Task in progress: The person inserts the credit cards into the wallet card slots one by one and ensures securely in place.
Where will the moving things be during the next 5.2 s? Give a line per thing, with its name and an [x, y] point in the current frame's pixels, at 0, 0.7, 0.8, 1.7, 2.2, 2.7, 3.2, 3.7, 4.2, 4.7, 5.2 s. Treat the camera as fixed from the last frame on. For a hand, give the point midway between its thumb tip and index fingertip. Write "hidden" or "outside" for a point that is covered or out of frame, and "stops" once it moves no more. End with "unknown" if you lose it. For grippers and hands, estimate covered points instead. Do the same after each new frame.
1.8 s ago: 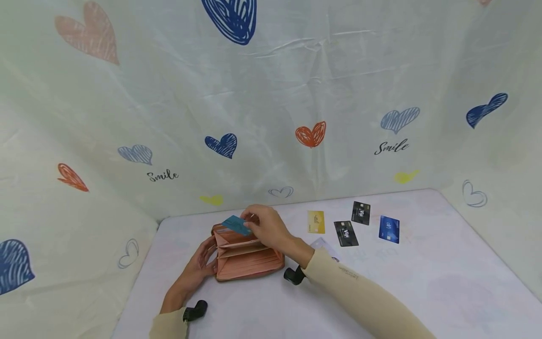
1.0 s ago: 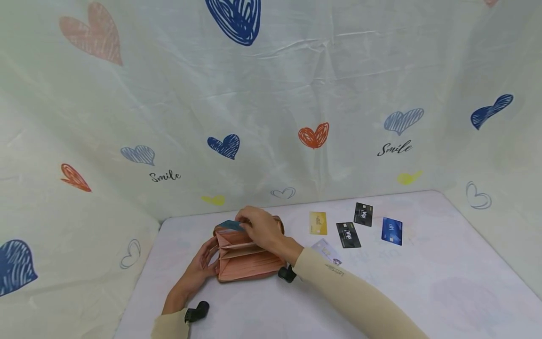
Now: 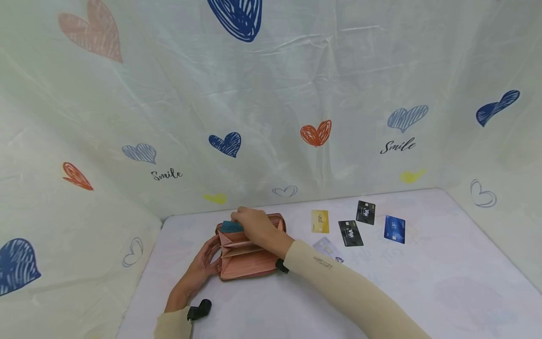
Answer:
right hand: [232, 225] [229, 227] [229, 227] [226, 231] [227, 232] [228, 237] [225, 245] [226, 239] [265, 235] [313, 240] [331, 250]

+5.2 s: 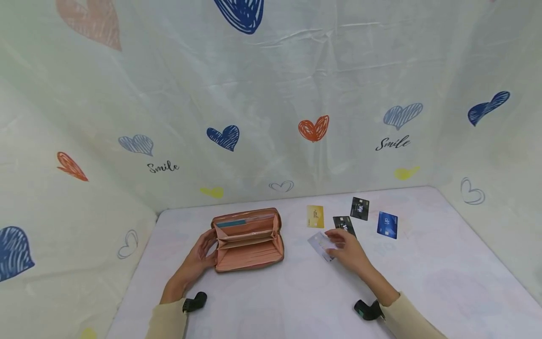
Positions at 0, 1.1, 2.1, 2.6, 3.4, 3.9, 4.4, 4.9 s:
pale lavender card: [322, 246] [321, 246] [320, 253] [311, 242] [277, 215] [262, 212] [262, 215] [259, 217]
right hand: [325, 244] [321, 251] [319, 249] [312, 236] [281, 212] [266, 210] [264, 212] [258, 215]

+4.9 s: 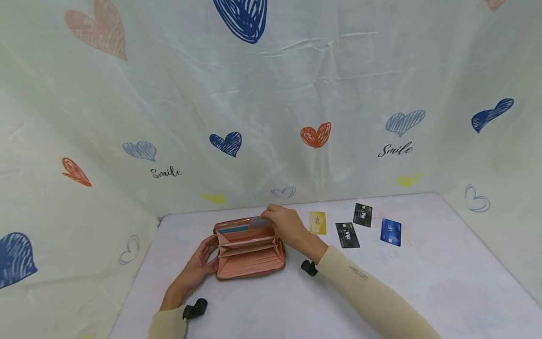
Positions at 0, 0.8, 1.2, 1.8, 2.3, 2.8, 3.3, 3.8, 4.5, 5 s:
pale lavender card: [261, 222] [259, 222] [260, 222] [261, 223] [259, 224] [256, 226] [255, 227] [269, 230] stops
right hand: [260, 221] [260, 220] [260, 219] [258, 221] [257, 222] [259, 227] [259, 232] [267, 237] [284, 257] [284, 255]

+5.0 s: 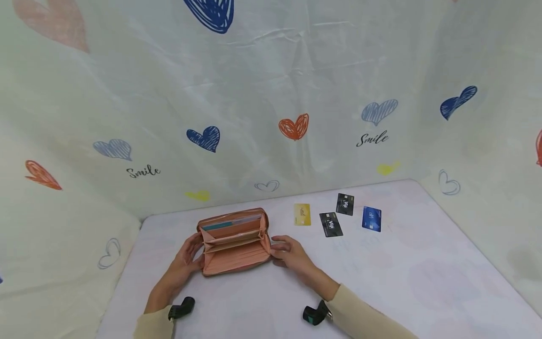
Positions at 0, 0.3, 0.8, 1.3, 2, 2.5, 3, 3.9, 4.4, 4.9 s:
pink zip wallet: [235, 242] [235, 243] [235, 243] [238, 247] [240, 247] [239, 249] [242, 252] [238, 253] [242, 251] [242, 251]
left hand: [199, 251] [199, 250] [199, 248] [200, 258] [207, 231] [208, 244] [211, 251] [208, 248] [209, 250] [208, 226]

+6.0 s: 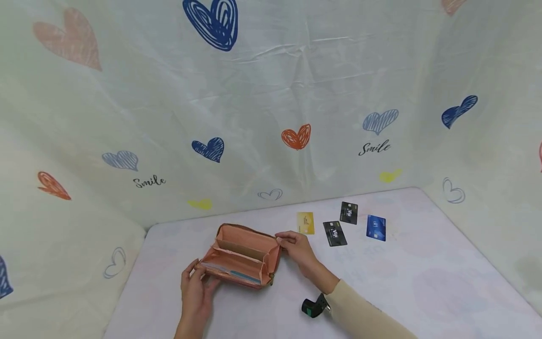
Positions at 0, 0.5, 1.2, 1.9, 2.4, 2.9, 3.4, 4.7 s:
right hand: [275, 241] [276, 242] [272, 238] [267, 236] [266, 233] [291, 231] [317, 226] [298, 224]

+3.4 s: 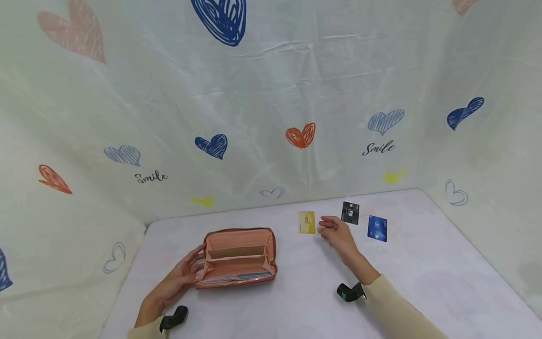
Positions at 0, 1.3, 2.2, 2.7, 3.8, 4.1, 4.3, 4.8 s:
gold card: [307, 222] [298, 222] [291, 225] [269, 217] [227, 226] [225, 227] [224, 229] [221, 236]
right hand: [318, 226] [299, 223] [294, 221] [271, 214] [229, 225] [227, 227] [226, 229] [221, 233]

